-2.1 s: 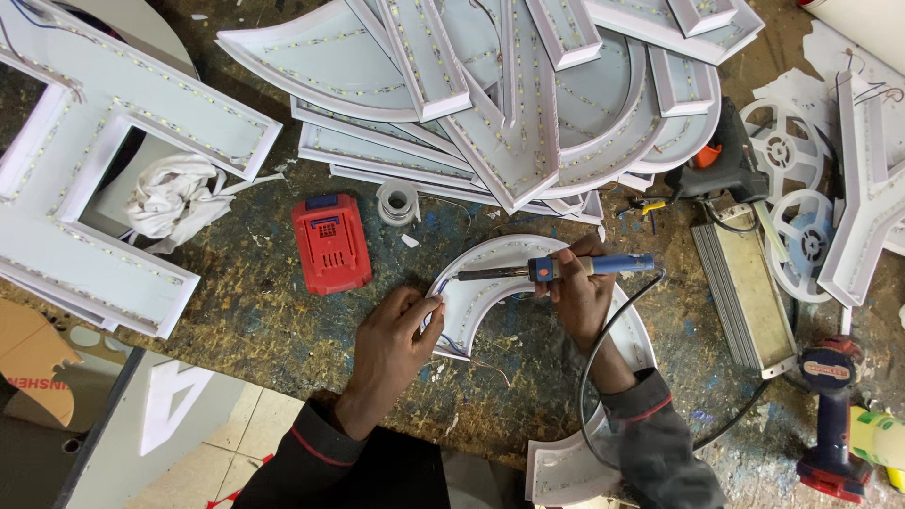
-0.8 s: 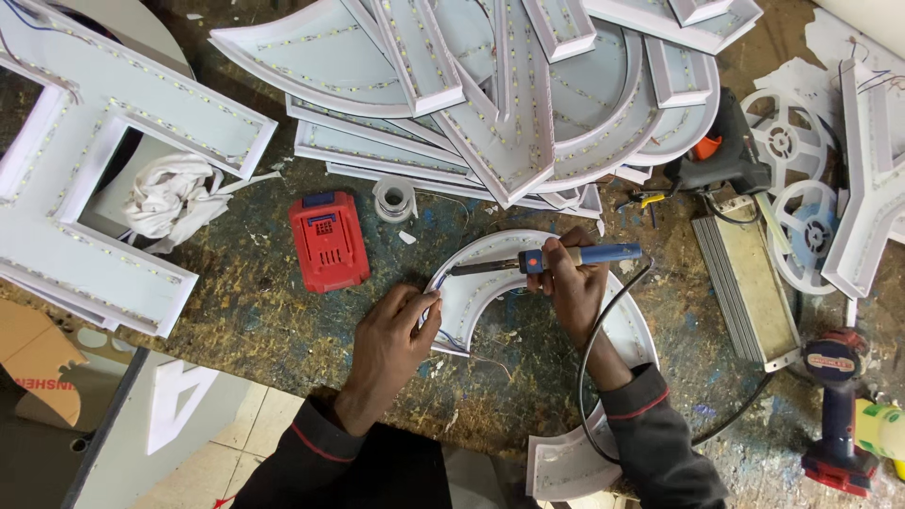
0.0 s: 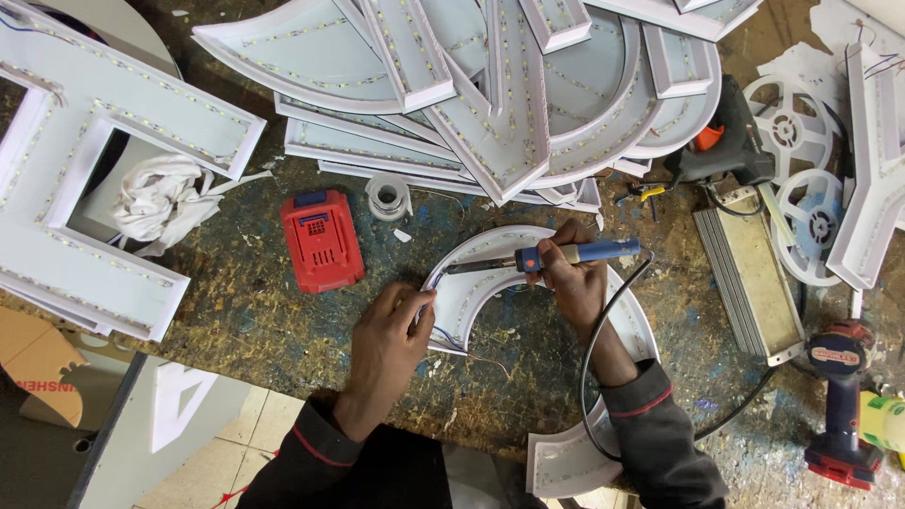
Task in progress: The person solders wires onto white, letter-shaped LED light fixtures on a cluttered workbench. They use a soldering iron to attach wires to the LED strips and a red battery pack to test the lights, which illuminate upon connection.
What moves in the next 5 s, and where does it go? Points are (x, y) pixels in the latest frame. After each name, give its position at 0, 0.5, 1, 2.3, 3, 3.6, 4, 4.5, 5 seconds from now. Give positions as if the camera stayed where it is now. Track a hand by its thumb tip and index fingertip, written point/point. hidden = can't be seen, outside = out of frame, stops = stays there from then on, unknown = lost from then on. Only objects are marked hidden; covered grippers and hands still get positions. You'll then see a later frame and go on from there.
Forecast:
blue soldering iron: (532, 259) (532, 263) (536, 259) (533, 282) (530, 294) (531, 294) (544, 281) (534, 281) (532, 279)
right hand: (543, 237)/(546, 251) (543, 242)/(547, 256) (554, 238)/(557, 248) (548, 294)/(546, 283) (538, 299)/(544, 306) (541, 288)/(546, 305) (561, 273)/(564, 281) (548, 271)/(551, 279) (541, 272)/(547, 279)

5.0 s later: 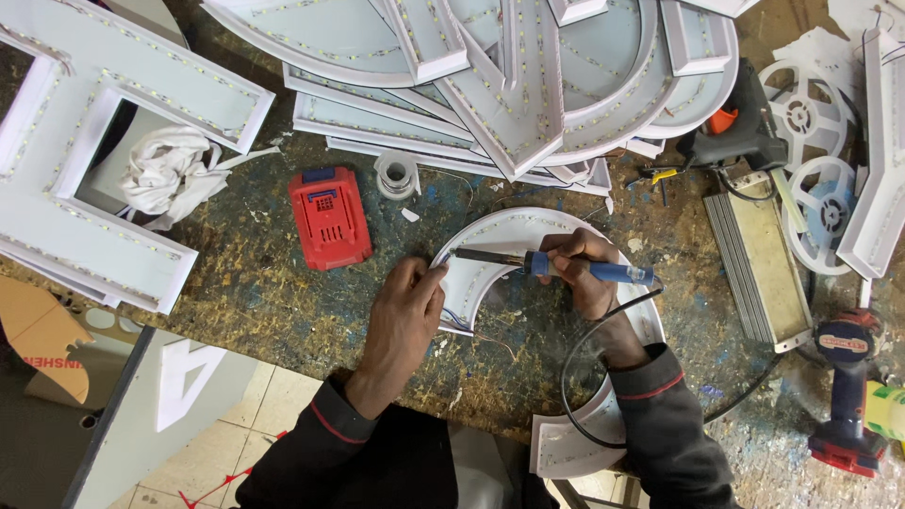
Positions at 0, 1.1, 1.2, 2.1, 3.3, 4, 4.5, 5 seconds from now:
right hand: (551, 255)/(557, 263) (554, 265)/(560, 274) (554, 264)/(560, 274) (549, 276)/(556, 289) (553, 257)/(553, 267) (550, 272)/(553, 284) (549, 278)/(553, 285) (566, 261)/(564, 266)

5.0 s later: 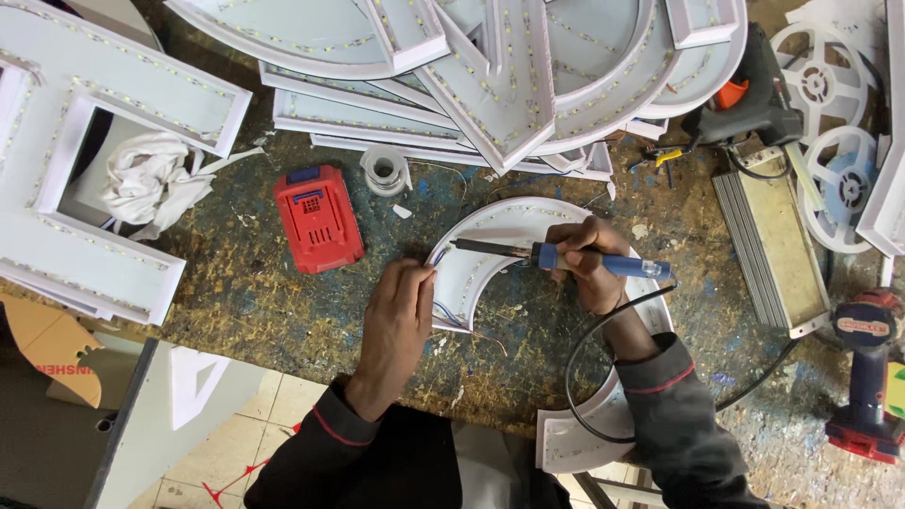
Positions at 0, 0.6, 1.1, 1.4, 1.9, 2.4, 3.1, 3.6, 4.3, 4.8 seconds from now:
blue soldering iron: (547, 256) (541, 259) (539, 260) (535, 270) (531, 278) (533, 276) (534, 264) (535, 261) (543, 258) (543, 253)
right hand: (566, 250)/(565, 255) (557, 253)/(553, 257) (555, 253)/(553, 259) (551, 269)/(551, 277) (542, 288)/(546, 292) (544, 283)/(543, 293) (548, 260)/(547, 265) (547, 259)/(547, 261) (559, 253)/(561, 255) (560, 247)/(558, 252)

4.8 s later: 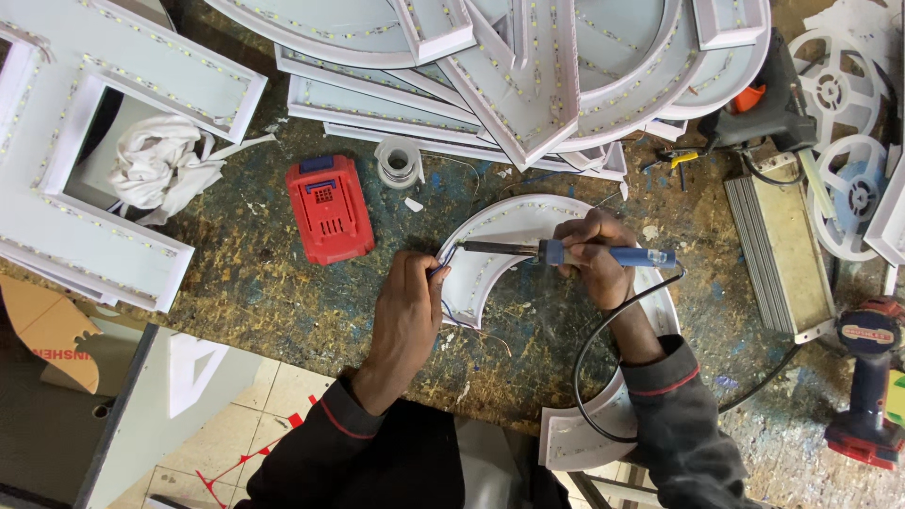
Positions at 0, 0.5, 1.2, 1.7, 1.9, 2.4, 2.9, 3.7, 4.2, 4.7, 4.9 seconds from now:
thin blue and white wire: (450, 310) (450, 309) (447, 300) (438, 294) (437, 294) (435, 291) (434, 286) (436, 283) stops
right hand: (571, 246)/(569, 251) (568, 265)/(567, 262) (576, 249)/(577, 247) (572, 248)/(570, 247) (572, 249)/(573, 248) (560, 279)/(568, 278) (567, 269)/(569, 266) (560, 263)/(569, 264) (563, 282)/(567, 281) stops

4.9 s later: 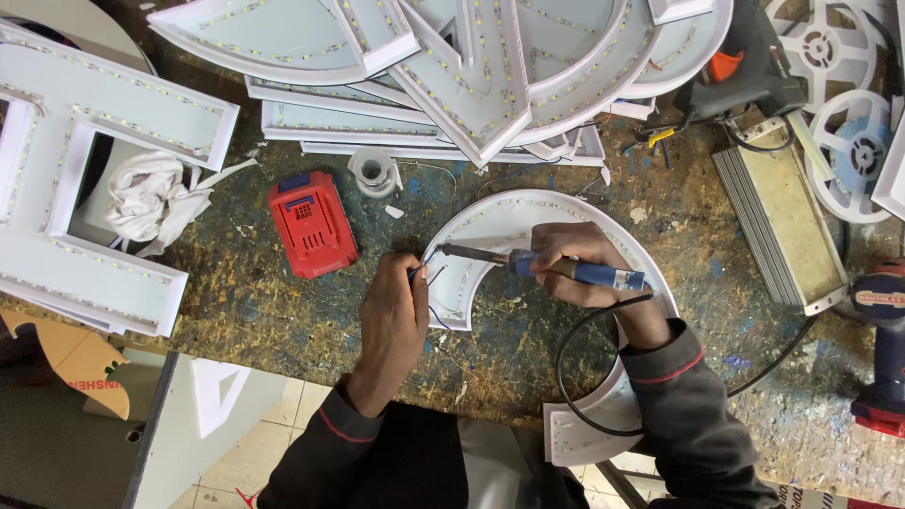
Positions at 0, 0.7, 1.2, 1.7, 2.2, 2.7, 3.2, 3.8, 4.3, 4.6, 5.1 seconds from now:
blue soldering iron: (526, 262) (532, 256) (525, 255) (527, 256) (539, 247) (530, 253) (528, 252) (529, 251) (527, 256) (576, 234) (577, 227)
left hand: (420, 273)/(419, 271) (424, 271)/(422, 268) (424, 274)/(420, 274) (424, 269)/(420, 268) (423, 271)/(419, 269) (424, 270)/(419, 270) (423, 269)/(419, 269) (423, 267)/(419, 268) (421, 270)/(416, 267) (410, 279)/(409, 277) (422, 296)/(420, 282)
right hand: (536, 270)/(540, 280) (544, 259)/(541, 261) (538, 261)/(539, 262) (540, 256)/(538, 259) (552, 247)/(552, 243) (542, 254)/(540, 255) (543, 253)/(542, 255) (542, 252)/(540, 255) (540, 259)/(542, 264) (591, 237)/(591, 231) (590, 227)/(590, 224)

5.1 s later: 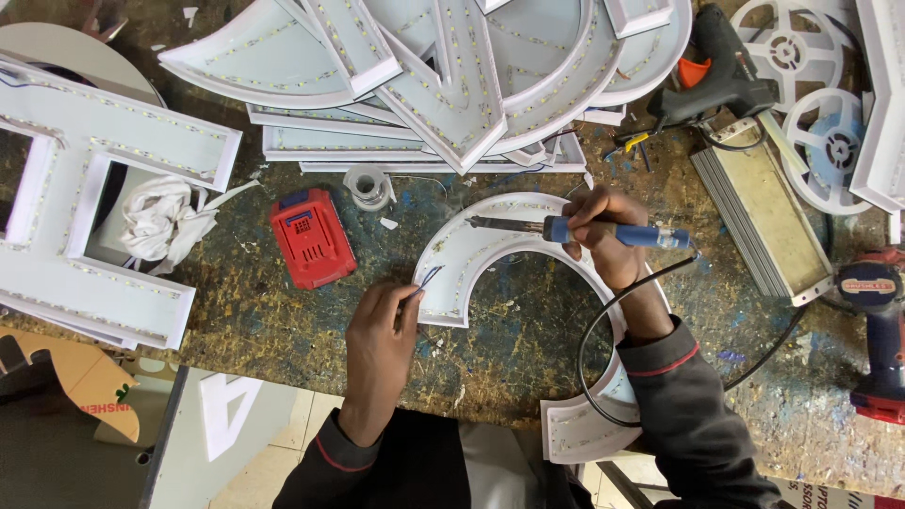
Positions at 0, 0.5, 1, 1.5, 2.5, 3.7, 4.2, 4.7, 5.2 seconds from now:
blue soldering iron: (561, 229) (538, 238) (509, 230) (503, 228) (524, 224) (578, 398) (631, 460) (570, 393) (568, 352)
white C-shaped LED letter: (519, 212) (519, 212) (519, 212) (519, 212) (519, 212) (532, 209) (621, 254) (676, 258) (718, 286)
thin blue and white wire: (424, 283) (361, 270) (407, 267) (407, 266) (409, 267) (480, 290) (492, 330) (477, 259) (468, 245)
left hand: (416, 301)/(414, 288) (360, 288)/(350, 272) (405, 284)/(416, 279) (403, 283)/(415, 276) (401, 281)/(413, 274) (462, 316)/(465, 305) (472, 342)/(475, 333) (448, 287)/(450, 278) (421, 221)/(429, 211)
right hand: (574, 228)/(573, 226) (550, 236)/(555, 225) (518, 208)/(534, 218) (513, 202)/(524, 216) (536, 199)/(548, 210) (550, 438)/(557, 418) (586, 474)/(583, 462) (475, 434)/(537, 412) (489, 363)/(531, 365)

